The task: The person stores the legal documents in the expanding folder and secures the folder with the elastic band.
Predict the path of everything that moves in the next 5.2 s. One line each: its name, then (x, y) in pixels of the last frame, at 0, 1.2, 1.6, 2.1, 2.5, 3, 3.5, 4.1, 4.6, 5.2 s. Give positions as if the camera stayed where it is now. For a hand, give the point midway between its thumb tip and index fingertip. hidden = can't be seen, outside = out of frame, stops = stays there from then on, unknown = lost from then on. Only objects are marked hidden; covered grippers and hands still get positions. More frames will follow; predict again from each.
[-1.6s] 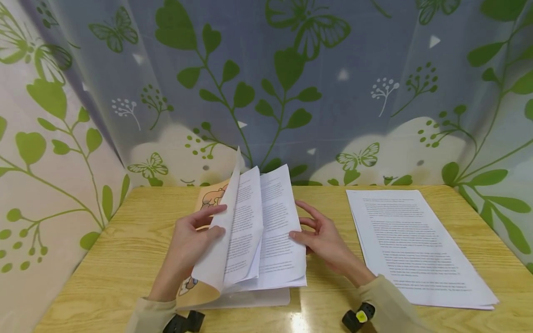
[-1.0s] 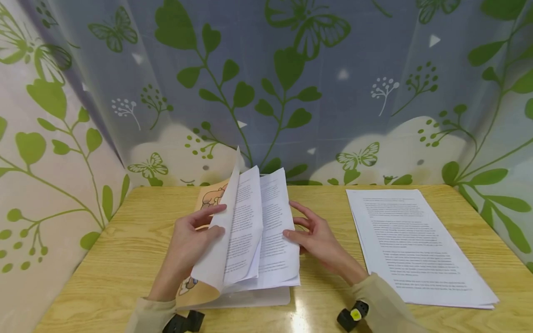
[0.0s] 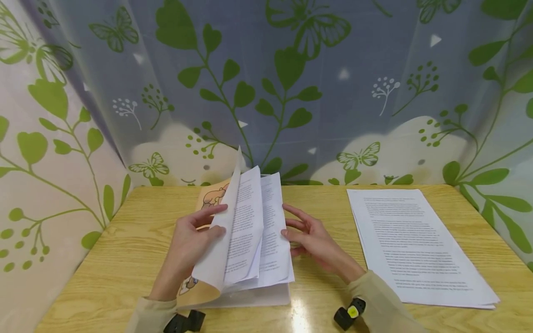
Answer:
right hand: (282, 216) (273, 219) (269, 220) (265, 220) (267, 221) (284, 223) (302, 220) (330, 222) (357, 222) (386, 225)

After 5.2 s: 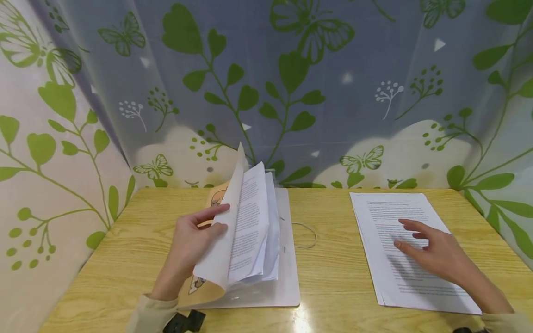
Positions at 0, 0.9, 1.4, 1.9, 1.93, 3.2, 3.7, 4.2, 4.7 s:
stack of printed documents: (414, 245) (414, 245) (414, 248) (415, 247) (415, 247) (408, 238) (402, 235) (386, 232) (372, 228)
right hand: (389, 229) (427, 241) (430, 244) (431, 242) (431, 242) (430, 230) (426, 228) (411, 225) (398, 221)

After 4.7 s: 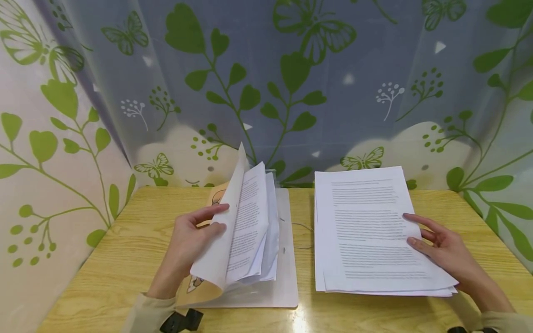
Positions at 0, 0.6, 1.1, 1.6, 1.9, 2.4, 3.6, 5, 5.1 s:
stack of printed documents: (372, 228) (358, 227) (348, 227) (338, 228) (335, 228) (335, 228) (322, 226) (311, 228) (310, 228)
right hand: (398, 221) (384, 220) (374, 218) (364, 218) (361, 217) (359, 219) (345, 213) (332, 218) (331, 218)

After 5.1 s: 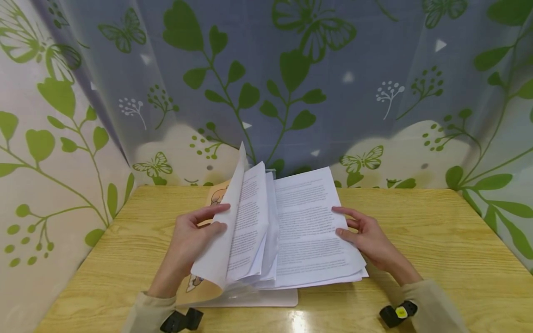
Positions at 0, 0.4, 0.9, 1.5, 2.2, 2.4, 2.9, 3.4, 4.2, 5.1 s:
stack of printed documents: (309, 228) (305, 227) (302, 227) (299, 229) (297, 231) (297, 231) (295, 232) (293, 232) (289, 233) (285, 234)
right hand: (330, 217) (325, 215) (322, 213) (319, 210) (314, 210) (313, 210) (309, 209) (304, 210) (297, 211) (289, 214)

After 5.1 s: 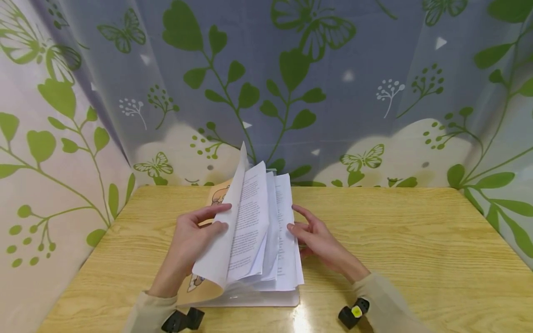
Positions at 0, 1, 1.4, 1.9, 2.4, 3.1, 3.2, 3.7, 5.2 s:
left hand: (230, 212) (231, 212) (232, 213) (235, 215) (243, 220) (255, 228) (255, 229) (263, 235) (266, 252)
right hand: (289, 213) (281, 214) (278, 215) (279, 217) (291, 220) (314, 216) (316, 216) (316, 227) (295, 225)

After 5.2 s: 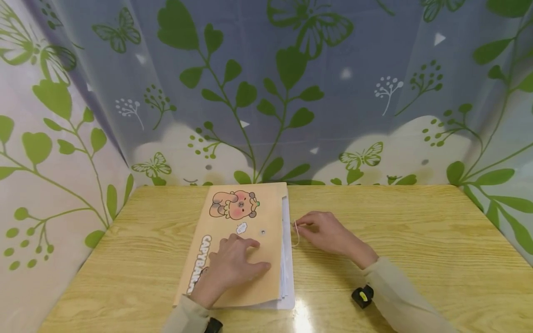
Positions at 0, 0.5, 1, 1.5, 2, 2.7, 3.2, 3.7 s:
right hand: (294, 224) (288, 223) (279, 224) (274, 227) (270, 227) stops

